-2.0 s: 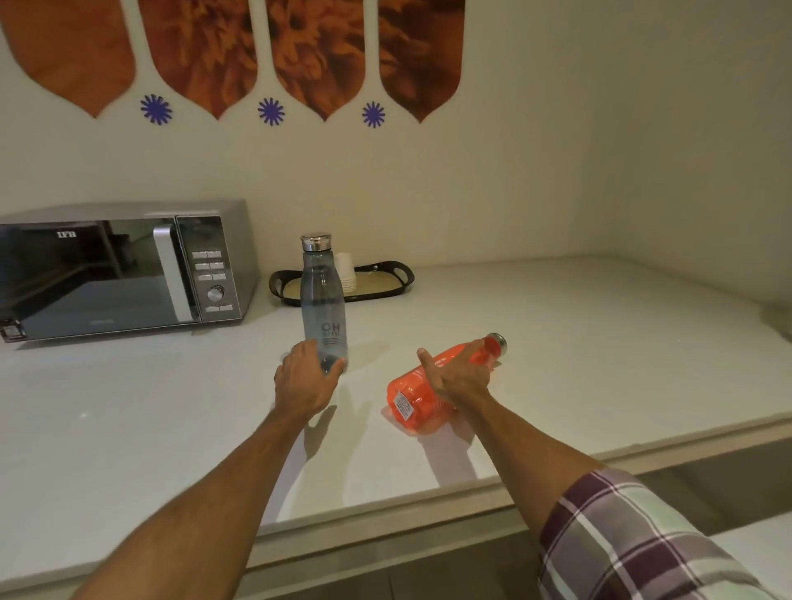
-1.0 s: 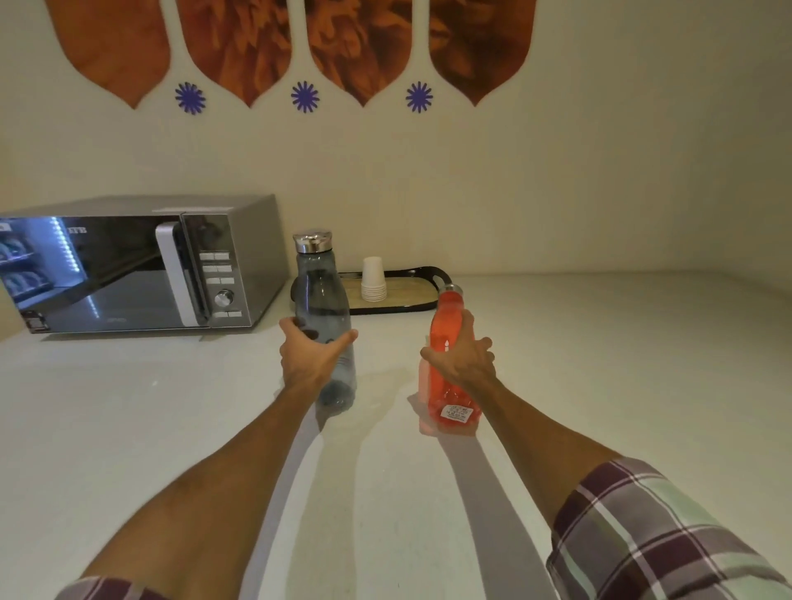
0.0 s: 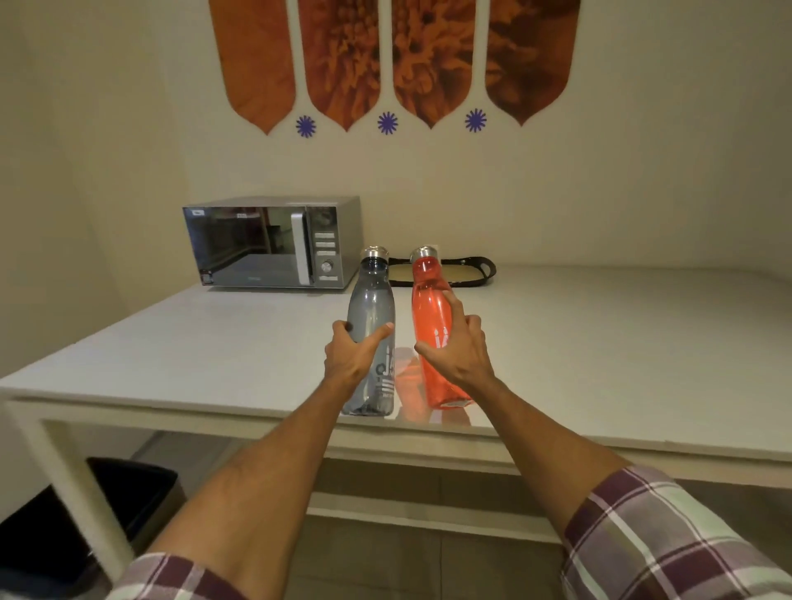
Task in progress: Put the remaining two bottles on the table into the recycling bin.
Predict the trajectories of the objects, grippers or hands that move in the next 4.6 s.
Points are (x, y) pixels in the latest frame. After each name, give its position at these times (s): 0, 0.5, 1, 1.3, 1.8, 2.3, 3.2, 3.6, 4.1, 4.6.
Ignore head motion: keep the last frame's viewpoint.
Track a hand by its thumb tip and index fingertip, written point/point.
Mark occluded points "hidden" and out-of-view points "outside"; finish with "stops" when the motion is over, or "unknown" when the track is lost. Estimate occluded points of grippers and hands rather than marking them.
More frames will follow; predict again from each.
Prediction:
gray water bottle: (371, 334) (236, 529) outside hidden hidden hidden outside outside outside (1, 534)
red water bottle: (437, 329) (332, 427) outside outside outside outside outside outside (49, 580) outside
left hand: (391, 324)/(354, 327) (273, 519)/(215, 512) outside unknown
right hand: (414, 343)/(448, 293) (309, 534)/(340, 427) outside unknown

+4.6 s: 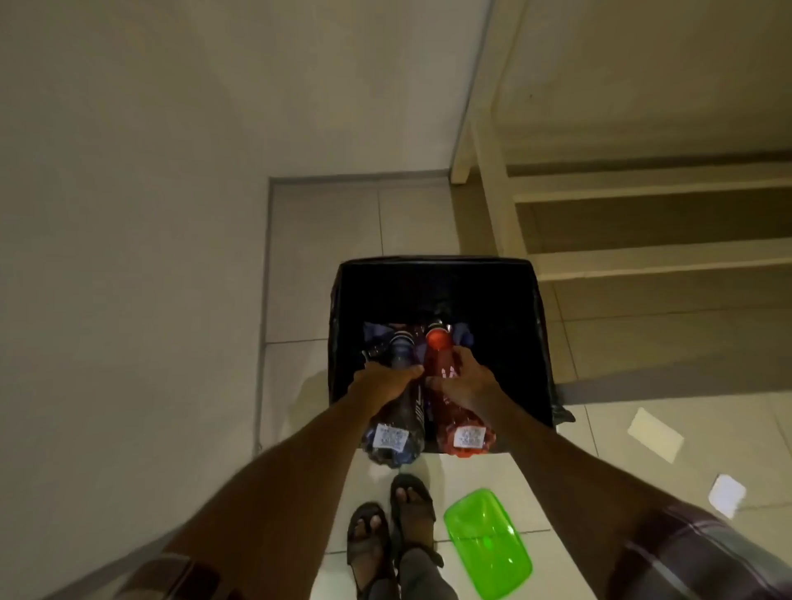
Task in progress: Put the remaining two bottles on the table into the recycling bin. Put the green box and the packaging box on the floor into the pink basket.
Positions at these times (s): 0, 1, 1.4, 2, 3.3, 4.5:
gray water bottle: (396, 402) (409, 370) (438, 453) hidden hidden hidden
red water bottle: (453, 393) (442, 367) (456, 358) stops
left hand: (423, 367)/(375, 370) (414, 389)/(397, 382) (430, 465)/(407, 410) outside outside outside
right hand: (425, 381)/(452, 351) (446, 397)/(459, 376) (475, 458)/(508, 407) outside outside outside/(583, 584)

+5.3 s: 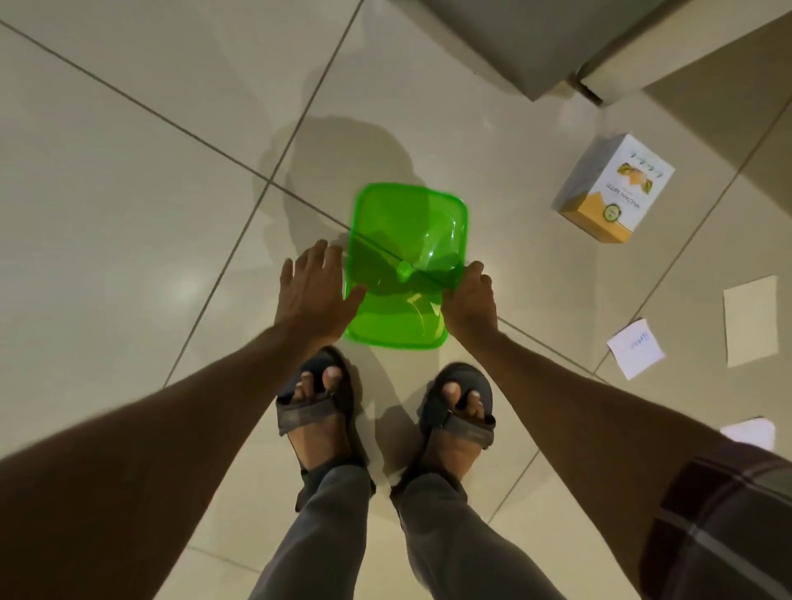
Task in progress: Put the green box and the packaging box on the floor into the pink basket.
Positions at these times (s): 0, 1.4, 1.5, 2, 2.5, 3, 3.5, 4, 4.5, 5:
green plastic box lid: (405, 266) (411, 225) (410, 219) (420, 223) hidden hidden hidden hidden hidden hidden
white and yellow packaging box: (618, 188) (623, 184) (620, 186) (682, 192) hidden hidden hidden hidden hidden hidden
left hand: (364, 281)/(337, 242) (398, 193)/(407, 188) (397, 189)/(405, 184) (392, 181)/(415, 191) unknown
right hand: (455, 296)/(467, 276) (573, 188)/(640, 187) (569, 192)/(634, 189) (628, 223)/(722, 184) unknown

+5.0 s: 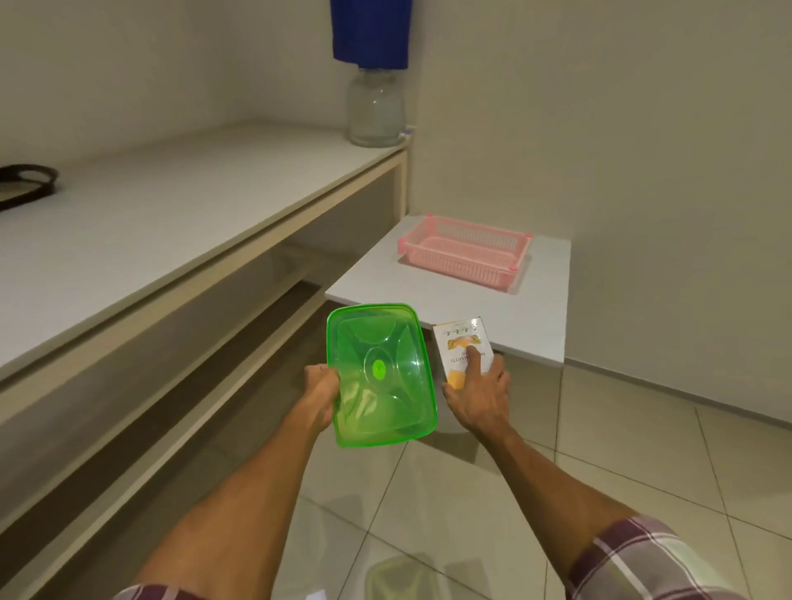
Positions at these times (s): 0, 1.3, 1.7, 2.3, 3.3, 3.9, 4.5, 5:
green plastic box lid: (380, 372) (431, 226) (434, 222) (439, 241) (438, 251) stops
white and yellow packaging box: (464, 351) (480, 224) (478, 221) (480, 237) (479, 247) stops
left hand: (344, 380)/(345, 370) (408, 221)/(405, 214) (413, 215)/(413, 209) (424, 235)/(424, 232) (443, 256)/(442, 252) (442, 249)/(439, 246) (451, 221)/(445, 213) (429, 227)/(414, 216)
right hand: (444, 382)/(472, 350) (466, 230)/(486, 220) (460, 223)/(482, 218) (462, 238)/(484, 233) (463, 247)/(483, 244) (459, 243)/(478, 241) (462, 222)/(477, 218) (437, 226)/(448, 219)

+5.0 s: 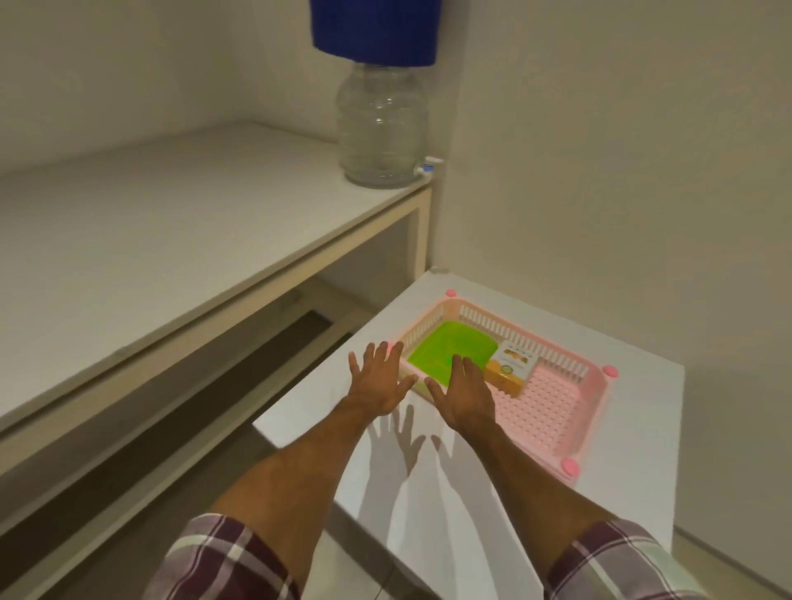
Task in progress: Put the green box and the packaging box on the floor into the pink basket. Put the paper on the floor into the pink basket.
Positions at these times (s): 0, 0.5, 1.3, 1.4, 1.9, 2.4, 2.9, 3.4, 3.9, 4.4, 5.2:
left hand: (415, 374)/(398, 341) (255, 482)/(231, 445) outside outside unknown
right hand: (431, 375)/(459, 353) (271, 475)/(304, 425) outside outside unknown

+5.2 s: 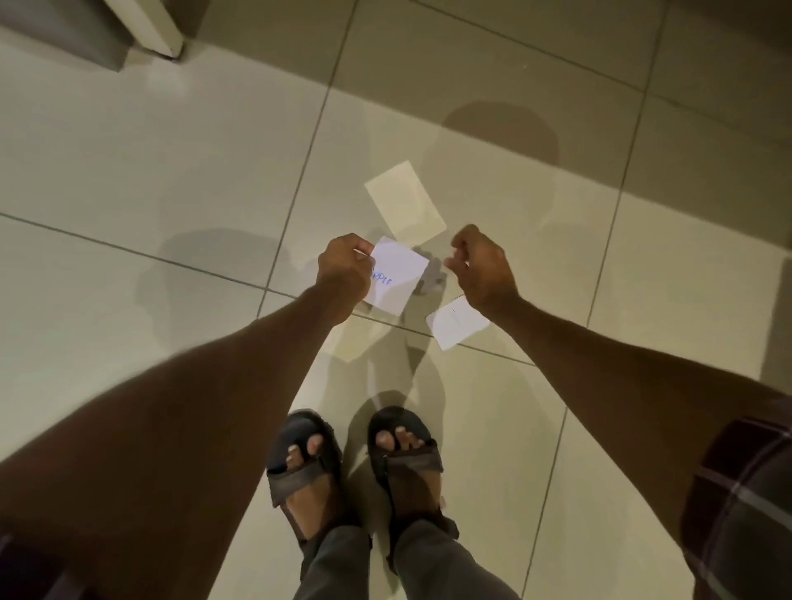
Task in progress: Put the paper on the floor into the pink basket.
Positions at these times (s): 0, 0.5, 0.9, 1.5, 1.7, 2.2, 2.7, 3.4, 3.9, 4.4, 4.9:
white paper with blue writing: (394, 276) (412, 278) (409, 277) (395, 274) (381, 265) (377, 255) (350, 224) (343, 223) (319, 162) hidden hidden
creased white paper slip: (457, 322) (455, 320) (452, 319) (400, 246) (391, 242) (379, 237) (349, 213) (341, 212) (314, 139) hidden hidden
beige paper card: (405, 204) (405, 204) (405, 204) (405, 204) (405, 204) (405, 204) (406, 204) (410, 206) (411, 143) hidden hidden
left hand: (366, 257)/(374, 251) (387, 270)/(390, 253) (382, 270)/(388, 253) (377, 242)/(378, 224) (380, 246)/(371, 231) (364, 234)/(358, 225) (332, 214)/(328, 201) (318, 212)/(320, 200) (279, 139)/(280, 115) unknown
right hand: (450, 257)/(455, 250) (478, 307)/(486, 291) (478, 305)/(476, 303) (422, 230)/(416, 227) (407, 226)/(403, 223) (389, 218)/(391, 201) (401, 230)/(433, 201) (396, 232)/(439, 198) (435, 152)/(432, 133) unknown

